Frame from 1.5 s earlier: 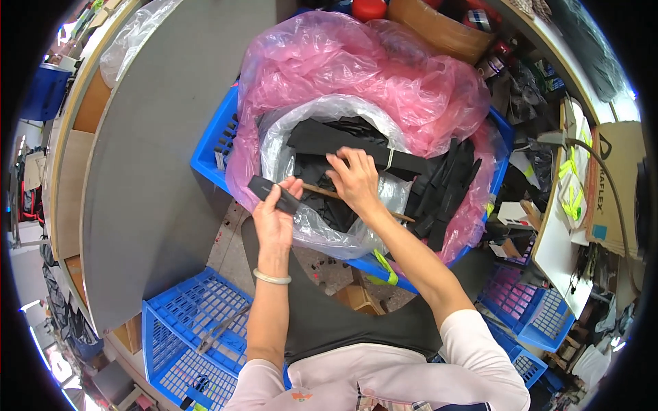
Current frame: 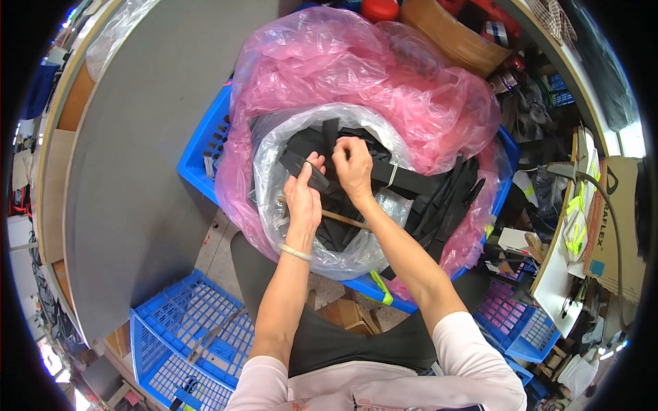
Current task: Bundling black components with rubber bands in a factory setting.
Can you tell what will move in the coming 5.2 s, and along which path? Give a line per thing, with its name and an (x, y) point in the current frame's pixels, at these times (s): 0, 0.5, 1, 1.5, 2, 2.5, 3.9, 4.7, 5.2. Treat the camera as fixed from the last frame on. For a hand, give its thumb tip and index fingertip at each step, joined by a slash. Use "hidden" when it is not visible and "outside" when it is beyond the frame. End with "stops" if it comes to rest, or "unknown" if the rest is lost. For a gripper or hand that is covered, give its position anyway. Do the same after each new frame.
short black fabric sleeve: (305, 172) (368, 167) (355, 195) (361, 281) (358, 293) (347, 285) (325, 279) (345, 313) (394, 349)
long black strap: (330, 139) (390, 112) (414, 213) (402, 286) (397, 329) (404, 307) (352, 305) (342, 294) (405, 318)
left hand: (309, 163)/(315, 157) (368, 179)/(373, 167) (366, 197)/(374, 182) (384, 270)/(382, 269) (387, 293)/(386, 290) (350, 261)/(359, 264) (346, 271)/(343, 257) (380, 315)/(393, 309) (414, 364)/(427, 361)
right hand: (343, 146)/(343, 148) (407, 105)/(396, 101) (425, 212)/(423, 206) (381, 288)/(406, 276) (398, 304)/(404, 298) (405, 317)/(413, 315) (352, 316)/(342, 291) (365, 339)/(367, 325) (442, 289)/(429, 296)

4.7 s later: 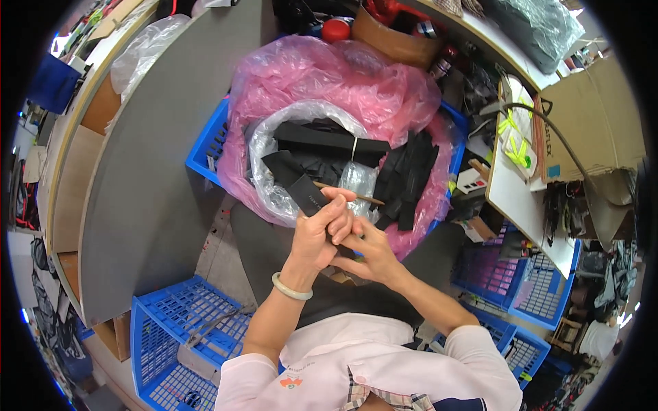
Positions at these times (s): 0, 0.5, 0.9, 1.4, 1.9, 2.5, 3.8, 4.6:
short black fabric sleeve: (314, 202) (361, 242) (360, 239) (378, 219) (388, 209) (420, 177) stops
long black strap: (314, 202) (363, 207) (359, 234) (379, 217) (388, 210) (418, 181) stops
short black fabric sleeve: hidden hidden hidden hidden hidden hidden (328, 202) (358, 203)
left hand: (339, 197)/(350, 197) (383, 253)/(399, 258) (375, 243)/(392, 249) (378, 233)/(380, 235) (386, 234)/(389, 218) (303, 171)/(300, 178) (331, 199)/(336, 201) (359, 228)/(348, 200)
right hand: (342, 258)/(340, 239) (376, 164)/(373, 178) (371, 173)/(369, 183) (381, 191)/(381, 192) (393, 181)/(395, 185) (354, 170)/(357, 167) (361, 213)/(360, 192) (376, 215)/(376, 209)

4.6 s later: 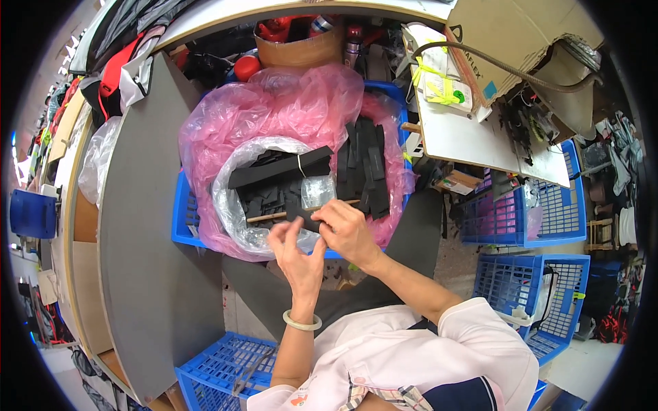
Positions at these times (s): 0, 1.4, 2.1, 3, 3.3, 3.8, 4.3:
short black fabric sleeve: (306, 219) (290, 218) (269, 217) (262, 213) (259, 205) (272, 216) (273, 223)
left hand: (320, 239)/(297, 220) (283, 226)/(286, 221) (277, 229)/(278, 231) (269, 221)/(274, 230) (265, 213)/(272, 224) (259, 219)/(268, 230) (263, 225)/(272, 233)
right hand: (326, 222)/(323, 217) (299, 222)/(305, 209) (288, 217)/(289, 206) (288, 224)/(279, 206) (286, 212)/(278, 187) (284, 219)/(278, 196) (282, 216)/(268, 200)

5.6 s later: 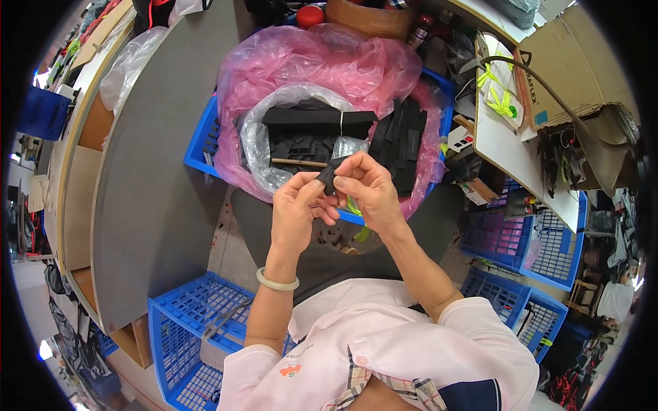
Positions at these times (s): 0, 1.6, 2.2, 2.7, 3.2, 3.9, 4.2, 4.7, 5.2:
wooden stick: (317, 164) (317, 164) (317, 164) (317, 164) (317, 164) (317, 164) (317, 164) (319, 175) (301, 193)
short black fabric sleeve: (329, 176) (325, 180) (306, 204) (301, 199) (306, 205) (283, 200) (287, 196) (252, 181) (251, 168)
left hand: (319, 184)/(328, 181) (309, 193)/(321, 176) (304, 178)/(307, 164) (313, 179)/(320, 190) (285, 174)/(295, 193) (277, 174)/(280, 190) (277, 176)/(281, 191) (236, 166)/(250, 175) (255, 153)/(268, 169)
right hand: (339, 181)/(345, 173) (344, 179)/(336, 175) (312, 215)/(310, 224) (310, 211)/(317, 208) (319, 205)/(316, 215) (311, 224)/(308, 220) (307, 210)/(304, 206) (361, 194)/(360, 187) (335, 216)/(333, 205)

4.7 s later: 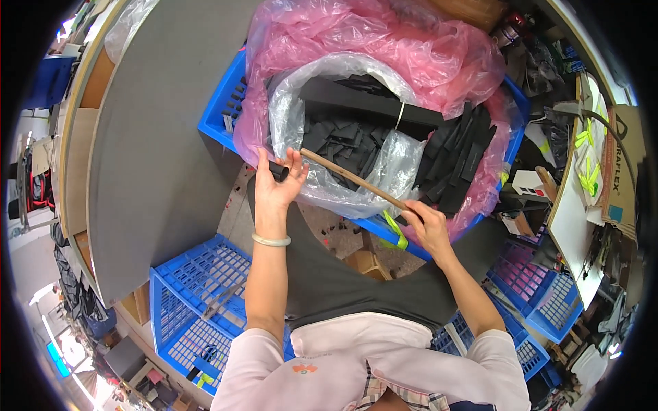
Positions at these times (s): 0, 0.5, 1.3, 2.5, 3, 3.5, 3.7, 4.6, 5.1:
wooden stick: (360, 182) (335, 213) (319, 193) (365, 160) stops
short black fabric sleeve: (277, 171) (276, 168) (245, 143) (266, 155) (322, 156) (296, 150) (333, 138) (353, 139) (325, 193)
long black strap: hidden hidden hidden hidden hidden hidden (342, 83) (431, 144) (402, 199)
left hand: (258, 148)/(274, 163) (284, 147)/(298, 171) (246, 135)/(285, 155) (261, 139)/(284, 113) (329, 146)/(339, 130) (299, 136)/(313, 132) (335, 141)/(337, 125) (366, 130)/(378, 129) (331, 173)/(348, 178)
right hand: (403, 212)/(404, 203) (370, 241)/(370, 226) (367, 246)/(362, 229) (392, 178)/(390, 163) (342, 170)/(343, 173) (340, 108)/(339, 96) (349, 94)/(350, 93) (433, 146)/(427, 133) (396, 212)/(401, 204)

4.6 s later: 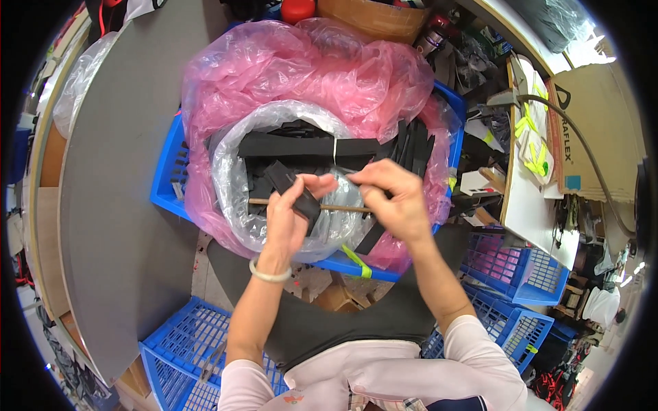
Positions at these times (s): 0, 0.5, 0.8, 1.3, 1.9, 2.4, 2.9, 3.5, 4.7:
short black fabric sleeve: (293, 191) (275, 253) (276, 267) (249, 282) (267, 273) (266, 294) (294, 312) (315, 338) (334, 328)
long black strap: (365, 183) (346, 246) (335, 292) (318, 319) (312, 294) (310, 313) (290, 300) (344, 352) (333, 324)
left hand: (303, 180)/(314, 176) (276, 234)/(293, 236) (272, 246)/(297, 242) (253, 268)/(262, 262) (281, 258)/(289, 249) (297, 288)/(309, 279) (341, 313)/(340, 298) (355, 315)/(321, 336) (351, 336)/(380, 329)
right hand: (367, 185)/(359, 174) (343, 259)/(346, 251) (331, 292)/(336, 290) (310, 325)/(305, 305) (319, 300)/(297, 279) (315, 309)/(308, 295) (373, 339)/(376, 325) (330, 366)/(353, 360) (332, 262)/(339, 264)

